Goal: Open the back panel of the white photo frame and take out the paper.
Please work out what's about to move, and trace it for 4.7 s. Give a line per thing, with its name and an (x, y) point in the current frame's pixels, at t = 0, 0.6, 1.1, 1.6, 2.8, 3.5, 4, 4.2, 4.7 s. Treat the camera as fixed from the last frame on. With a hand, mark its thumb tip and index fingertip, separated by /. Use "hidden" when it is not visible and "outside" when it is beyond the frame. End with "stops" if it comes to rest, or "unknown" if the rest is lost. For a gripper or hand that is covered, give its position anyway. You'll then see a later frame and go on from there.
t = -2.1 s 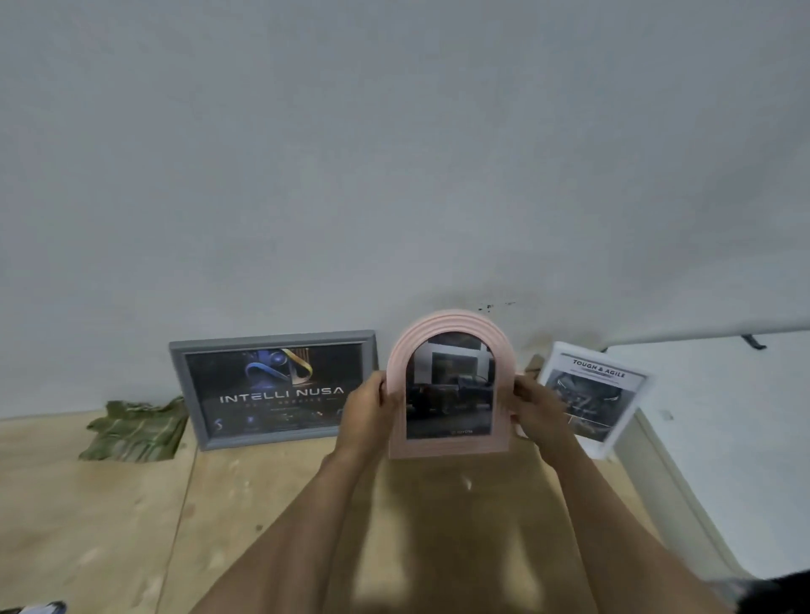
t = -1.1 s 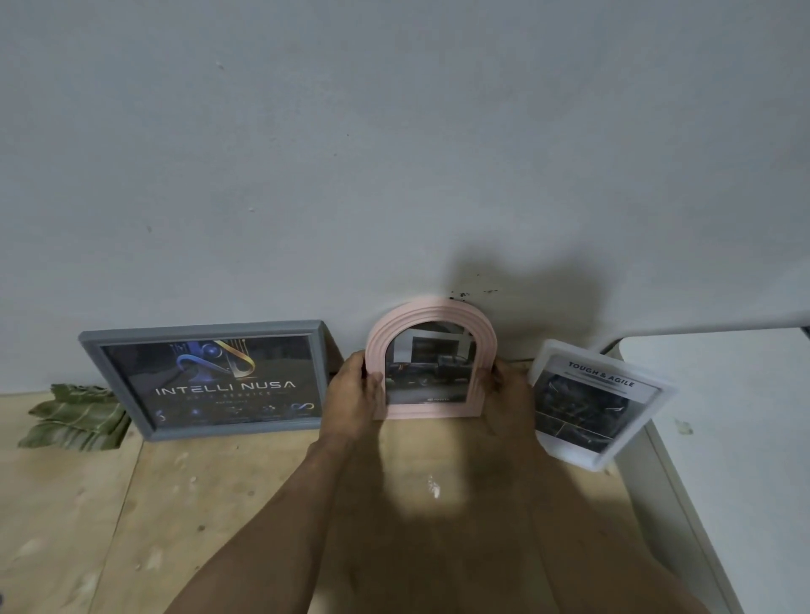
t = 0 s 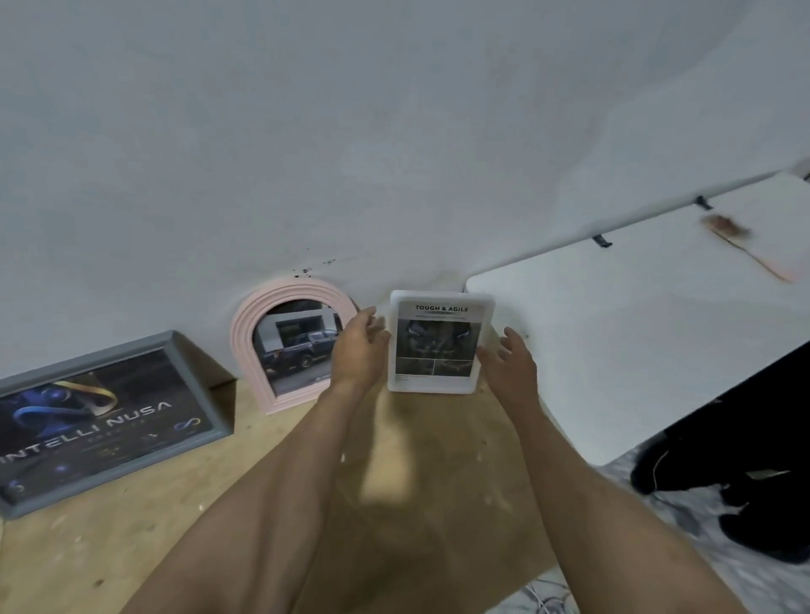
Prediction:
white photo frame: (438, 342) (434, 351) (235, 505) outside outside outside outside stops
brown back panel with stand: hidden hidden (223, 525) outside outside outside outside outside outside
dark car advert paper: (438, 342) (433, 352) hidden hidden hidden hidden hidden hidden outside
left hand: (386, 328)/(375, 307) (381, 318)/(394, 336) (160, 529)/(176, 517) outside outside outside outside outside outside
right hand: (478, 347)/(505, 327) (474, 358)/(470, 354) (274, 562)/(288, 525) outside outside outside outside outside outside

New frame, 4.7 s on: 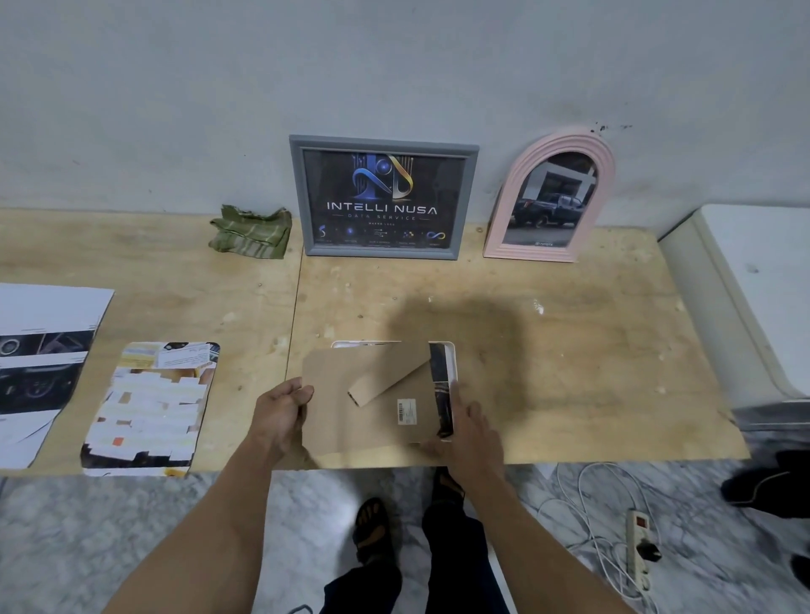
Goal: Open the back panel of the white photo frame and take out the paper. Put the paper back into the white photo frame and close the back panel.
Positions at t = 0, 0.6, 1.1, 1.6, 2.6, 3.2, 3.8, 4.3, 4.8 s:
brown back panel with stand: (370, 398) (379, 385) (528, 373) (566, 395) stops
dark car advert paper: (442, 386) (442, 386) (442, 386) (442, 386) (442, 386) (398, 389) (402, 389) (181, 360) outside
left hand: (309, 393)/(317, 385) (311, 381)/(322, 372) (455, 376)/(475, 370) (503, 396)/(506, 394) (348, 383)/(337, 352) (347, 369)/(340, 343) (329, 385)/(314, 382) (157, 425)/(152, 429) outside
right hand: (418, 436)/(456, 382) (445, 404)/(433, 392) (593, 411)/(585, 404) (639, 430)/(624, 425) (461, 439)/(450, 402) (456, 437)/(448, 400) (452, 368)/(450, 365) (260, 316)/(274, 326) (30, 327)/(33, 314)

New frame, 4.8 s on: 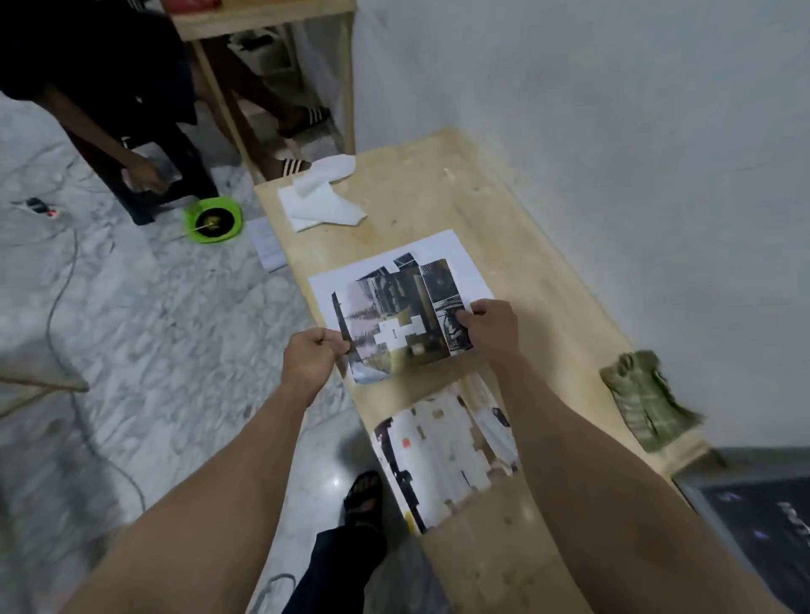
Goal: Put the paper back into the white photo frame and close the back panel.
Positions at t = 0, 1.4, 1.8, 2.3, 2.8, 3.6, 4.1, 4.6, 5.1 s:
car photo with white patched back: (445, 449) (449, 471) (555, 545) outside outside outside outside stops
left hand: (337, 354)/(344, 354) (394, 493)/(386, 500) (483, 533)/(483, 541) outside outside outside outside outside outside
right hand: (460, 316)/(481, 324) (504, 447)/(520, 460) (632, 562)/(625, 569) outside outside outside outside outside outside

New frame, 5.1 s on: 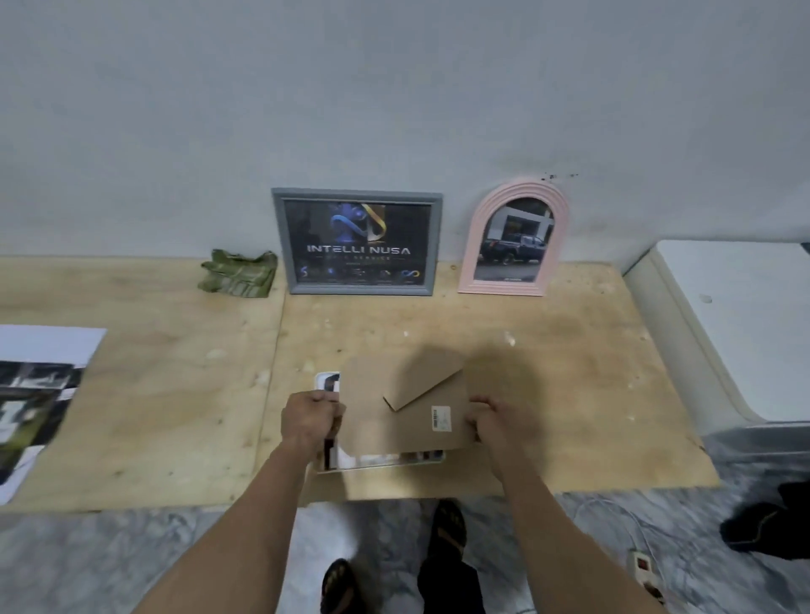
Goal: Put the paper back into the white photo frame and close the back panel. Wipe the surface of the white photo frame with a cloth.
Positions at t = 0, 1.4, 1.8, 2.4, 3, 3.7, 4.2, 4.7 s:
white photo frame: (377, 423) (386, 418) (385, 395) (378, 421) (368, 431) (315, 313) (274, 334) (196, 323)
brown back panel with stand: (405, 401) (383, 416) (381, 394) (371, 423) (361, 434) hidden hidden hidden
car photo with white patched back: (373, 456) hidden hidden hidden hidden (297, 319) (246, 342) (167, 319)
left hand: (338, 416)/(344, 407) (325, 431)/(325, 424) (321, 417)/(326, 418) (316, 378)/(314, 394) (301, 390)/(311, 391) (279, 333)/(284, 329) (209, 368)/(221, 359) (139, 356)/(149, 351)
right hand: (468, 418)/(464, 401) (439, 424)/(434, 423) (428, 413)/(438, 386) (438, 383)/(427, 372) (420, 381)/(416, 382) (317, 376)/(307, 349) (324, 341)/(311, 352) (247, 302)/(247, 300)

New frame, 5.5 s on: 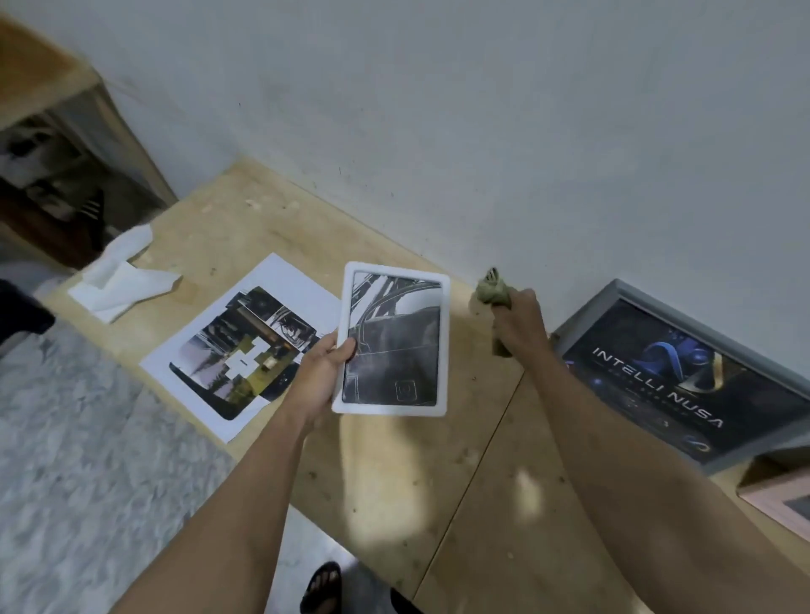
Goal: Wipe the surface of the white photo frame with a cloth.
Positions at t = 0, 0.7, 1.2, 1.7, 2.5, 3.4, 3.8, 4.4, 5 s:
white photo frame: (392, 339) (357, 354) (334, 386) (354, 389) (332, 371) (374, 353) (364, 349) (378, 367) (359, 355)
car photo with white patched back: (392, 339) (357, 354) (334, 386) (354, 389) (332, 371) (373, 359) (364, 349) (378, 367) (360, 347)
green cloth: (495, 301) (399, 497) (360, 457) (318, 408) (270, 492) (377, 349) (403, 413) (309, 452) (271, 466)
left hand: (352, 341)/(360, 345) (293, 346)/(309, 339) (270, 369)/(283, 386) (284, 373)/(300, 364) (250, 367)/(253, 328) (280, 337)/(301, 302) (288, 332)/(299, 295) (285, 360)/(305, 322) (259, 342)/(292, 336)
right hand: (502, 301)/(489, 307) (425, 477)/(381, 489) (406, 468)/(358, 418) (384, 421)/(324, 343) (312, 491)/(254, 458) (464, 344)/(391, 286) (464, 445)/(399, 389) (367, 407)/(306, 369) (324, 419)/(276, 395)

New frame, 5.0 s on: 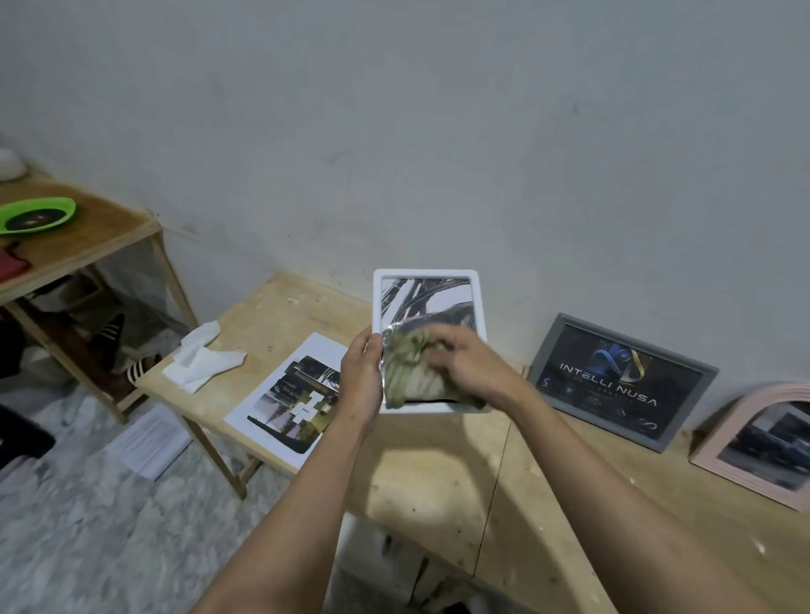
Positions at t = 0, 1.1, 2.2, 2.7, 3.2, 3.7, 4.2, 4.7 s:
white photo frame: (430, 341) (446, 334) (446, 331) (416, 328) (416, 334) (435, 351) (429, 346) (439, 341)
car photo with white patched back: (430, 335) (446, 334) (443, 334) (414, 327) (416, 334) (433, 351) (429, 346) (439, 341)
green cloth: (415, 370) (475, 362) (457, 306) (441, 352) (396, 381) (463, 365) (468, 348) (478, 333)
left hand: (377, 337)/(388, 338) (407, 323)/(418, 318) (390, 319)/(405, 322) (363, 322)/(378, 324) (368, 329)/(378, 333) (400, 340)/(405, 341) (398, 343)/(405, 343) (406, 334)/(413, 335)
right hand: (429, 357)/(405, 347) (492, 383)/(474, 362) (485, 297)/(457, 272) (472, 334)/(439, 303) (380, 401)/(372, 364) (461, 356)/(453, 353) (480, 359)/(466, 344) (480, 338)/(475, 337)

